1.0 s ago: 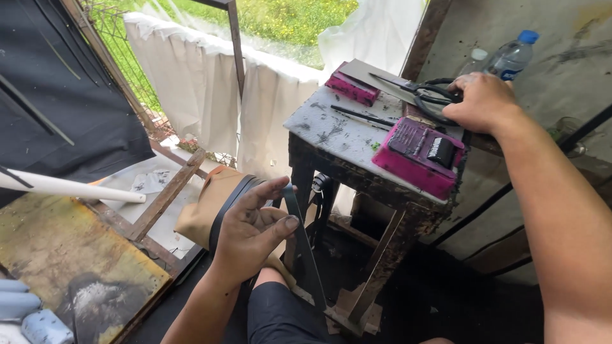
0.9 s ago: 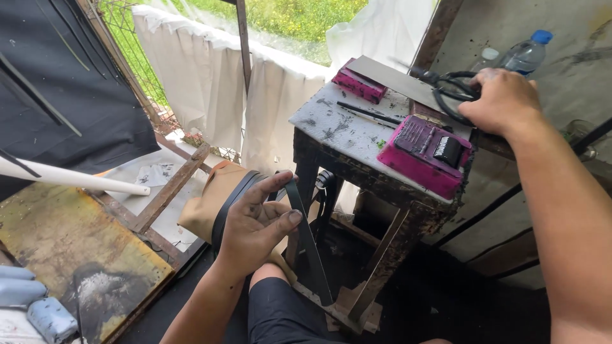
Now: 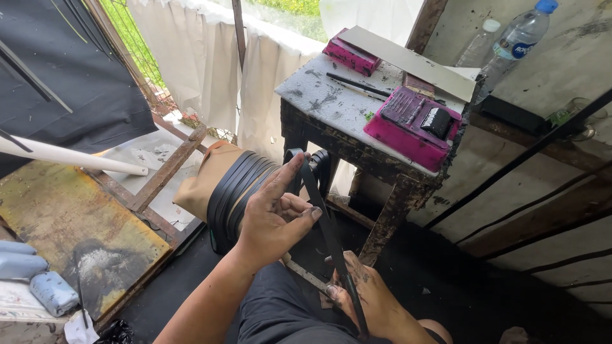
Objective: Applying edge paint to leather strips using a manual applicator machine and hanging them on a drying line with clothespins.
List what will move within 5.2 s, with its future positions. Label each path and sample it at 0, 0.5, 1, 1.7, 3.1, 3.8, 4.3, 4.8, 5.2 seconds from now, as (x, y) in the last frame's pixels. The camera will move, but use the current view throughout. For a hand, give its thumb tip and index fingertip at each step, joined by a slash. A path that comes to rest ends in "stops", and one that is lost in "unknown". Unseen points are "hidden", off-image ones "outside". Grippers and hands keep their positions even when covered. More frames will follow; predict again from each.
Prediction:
black-handled scissors: (382, 185) (348, 272) (342, 255) (353, 258) (351, 267) (345, 268) stops
long dark leather strip: (328, 232) (331, 231) (326, 227) (343, 230) (336, 239) (341, 242) (337, 241) (336, 242) (338, 248)
left hand: (317, 211)/(298, 157) (322, 214)/(305, 163) (318, 210)/(298, 156) (337, 226)/(325, 177) (322, 214)/(320, 186) (332, 228)/(320, 188) (324, 219)/(317, 188) (322, 225)/(310, 187) (326, 232)/(317, 194)

